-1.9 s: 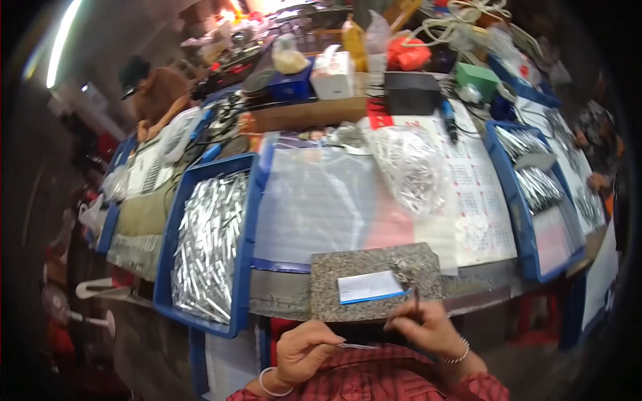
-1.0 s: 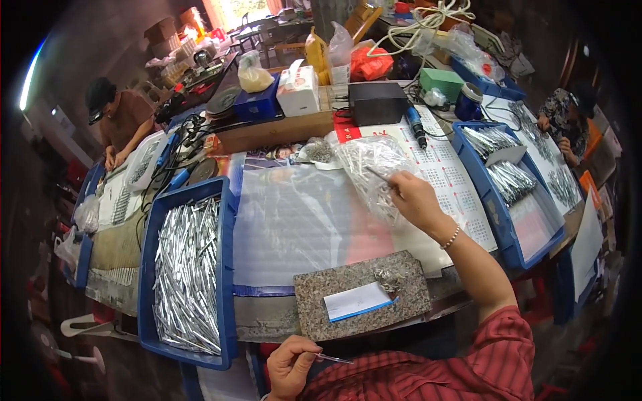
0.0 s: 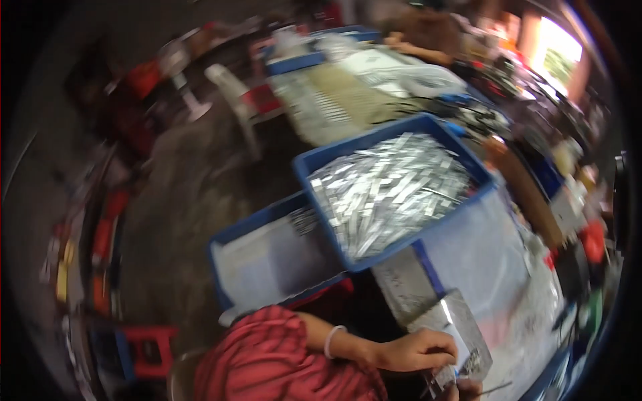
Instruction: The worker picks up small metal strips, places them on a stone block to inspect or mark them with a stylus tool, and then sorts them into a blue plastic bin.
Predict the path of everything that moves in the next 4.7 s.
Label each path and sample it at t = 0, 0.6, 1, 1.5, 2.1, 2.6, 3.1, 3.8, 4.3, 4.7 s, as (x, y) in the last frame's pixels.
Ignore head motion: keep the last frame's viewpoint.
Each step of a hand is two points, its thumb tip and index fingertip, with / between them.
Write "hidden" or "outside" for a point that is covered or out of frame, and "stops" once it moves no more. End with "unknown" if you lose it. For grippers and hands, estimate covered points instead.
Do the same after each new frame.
dark-handled screwdriver: (488, 391) (452, 397) outside (416, 399) outside (486, 393) (467, 380) outside (452, 365) (489, 396)
thin silver metal strip: (429, 385) (426, 364) (424, 368) (425, 360) (430, 372) (454, 356) (443, 352) (445, 351) (439, 335) (449, 348)
left hand: (450, 363)/(451, 363) (430, 336)/(435, 339) (432, 337)/(435, 341) (431, 343)/(434, 346) (421, 365)/(428, 364) (436, 345)/(449, 342) (427, 343)/(442, 342) (424, 336)/(435, 333) stops
right hand: (454, 384)/(457, 384) (431, 379)/(437, 368) (425, 383)/(431, 376) (411, 379)/(429, 365) (428, 389)/(434, 375) (483, 382)/(480, 371) (456, 364)/(462, 362) (457, 372)/(468, 363) (437, 342)/(447, 342) (495, 384)/(481, 375)

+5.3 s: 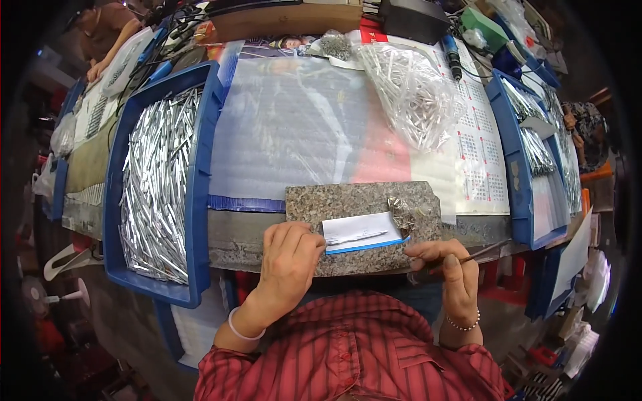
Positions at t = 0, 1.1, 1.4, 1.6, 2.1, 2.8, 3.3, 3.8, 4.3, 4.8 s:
dark-handled screwdriver: (459, 261) (405, 274) (428, 268) (394, 276) (377, 273) (360, 307) (354, 311) (343, 315) (382, 273) (420, 265)
thin silver metal strip: (356, 239) (350, 252) (285, 314) (190, 311) (169, 282) hidden hidden hidden hidden hidden
left hand: (319, 248)/(319, 242) (315, 263)/(313, 254) (258, 320)/(254, 319) (192, 313)/(192, 314) (165, 286)/(164, 285) (146, 263)/(145, 253) (154, 253)/(150, 243) (145, 246)/(138, 232) (236, 305)/(238, 292) (338, 304)/(345, 290)
right hand: (451, 258)/(425, 263) (411, 274)/(401, 280) (397, 285)/(393, 285) (372, 296)/(368, 298) (356, 294)/(351, 298) (349, 319)/(344, 315) (347, 322)/(343, 316) (342, 325)/(338, 316) (359, 300)/(355, 284) (384, 297)/(382, 289)

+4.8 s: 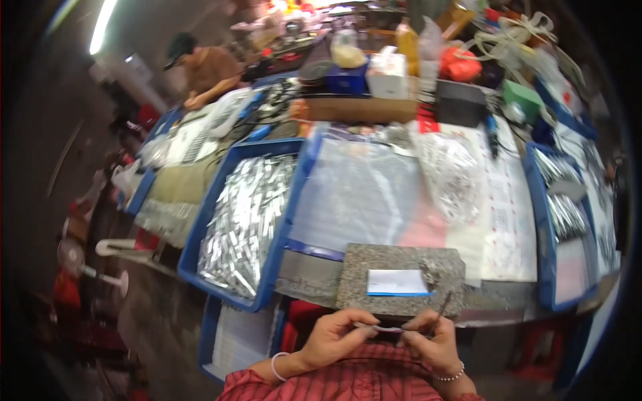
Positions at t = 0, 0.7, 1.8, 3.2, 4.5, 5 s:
dark-handled screwdriver: (439, 313) (464, 193) (462, 294) (388, 352) (445, 307) (466, 305)
thin silver metal strip: (387, 329) (357, 328) (366, 330) (375, 320) (403, 299) (396, 287)
short shiny metal clip: hidden hidden (429, 281) (372, 315) hidden hidden
left hand: (367, 332)/(375, 321) (353, 325)/(360, 321) (358, 316)/(366, 311) (364, 303)/(376, 304) (375, 301)/(378, 296) (375, 294)/(378, 286)
right hand: (405, 336)/(405, 330) (460, 215)/(462, 212) (445, 294)/(445, 285) (383, 338)/(379, 322) (433, 308)/(430, 293) (451, 299)/(443, 280)

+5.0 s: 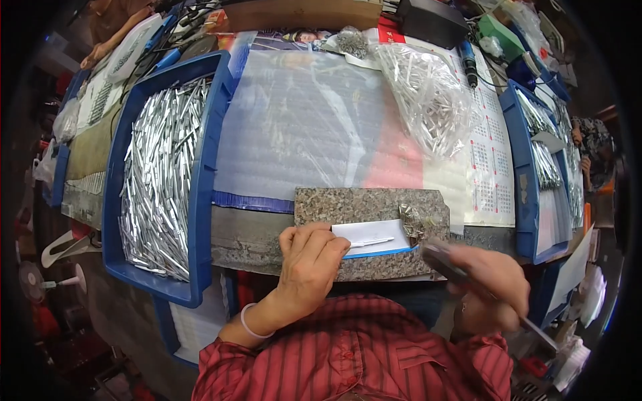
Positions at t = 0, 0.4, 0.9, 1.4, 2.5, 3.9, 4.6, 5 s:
dark-handled screwdriver: (481, 291) (458, 284) (440, 311) (427, 265) (385, 277) (386, 277) (470, 285) (454, 260)
thin silver metal strip: (368, 244) (368, 247) (365, 245) (353, 248) (343, 248) (342, 249) (362, 251) (363, 250)
left hand: (341, 253)/(345, 245) (336, 259)/(343, 248) (328, 258)/(331, 248) (328, 254)/(327, 246) (330, 259)/(331, 251) (326, 259)/(328, 246) stops
right hand: (461, 280)/(449, 253) (400, 268)/(407, 250) (366, 279)/(378, 261) (394, 266)/(379, 247) (346, 271)/(352, 253) (349, 277)/(353, 258) (471, 279)/(443, 260) (425, 252)/(413, 246)

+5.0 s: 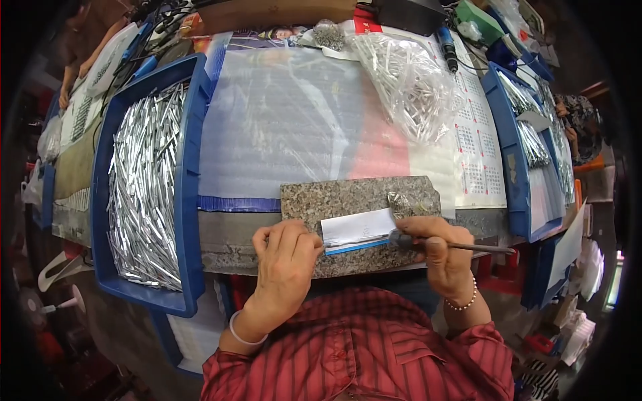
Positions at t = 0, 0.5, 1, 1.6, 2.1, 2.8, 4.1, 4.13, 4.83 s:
dark-handled screwdriver: (449, 245) (428, 290) (443, 259) (443, 241) (422, 247) (425, 244) (362, 283) (358, 285) (315, 281)
thin silver metal strip: (355, 243) (343, 245) (354, 244) (352, 258) (353, 278) (348, 278) (316, 307) (313, 309) (284, 317)
left hand: (317, 252)/(317, 243) (318, 251)/(317, 242) (320, 251)/(320, 243) (303, 273)/(302, 269) (311, 291)/(309, 289) (307, 292)/(303, 291) (297, 318)/(298, 311) (296, 319)/(296, 312) (266, 327)/(278, 318)
right hand: (419, 239)/(406, 233) (386, 280)/(379, 258) (406, 247)/(403, 234) (425, 250)/(407, 246) (397, 261)/(384, 259) (409, 249)/(384, 256) (333, 301)/(333, 297) (331, 302)/(330, 298) (300, 304)/(301, 301)

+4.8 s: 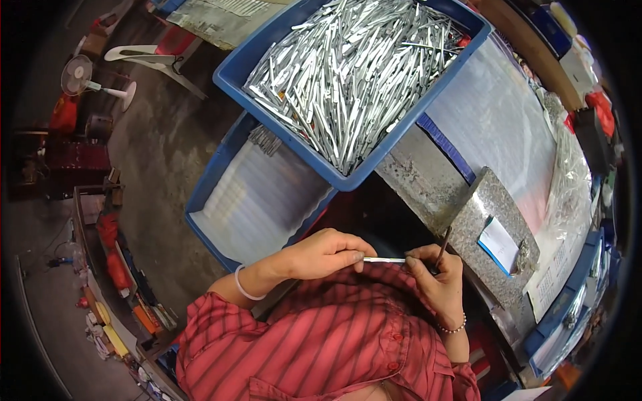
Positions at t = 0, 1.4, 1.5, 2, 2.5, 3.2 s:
dark-handled screwdriver: (440, 254) (526, 290) (530, 293) (544, 311) (538, 323) (430, 288)
thin silver metal strip: (384, 260) (490, 246) (486, 244) (493, 253) (481, 257) (260, 131)
left hand: (361, 256)/(374, 256) (472, 244)/(480, 240) (469, 242)/(478, 238) (470, 241)/(477, 239) (454, 241)/(463, 236) (249, 140)/(246, 140)
right hand: (410, 261)/(411, 259) (515, 271)/(513, 252) (522, 274)/(519, 256) (541, 295)/(531, 271) (535, 309)/(515, 302) (420, 296)/(416, 287)

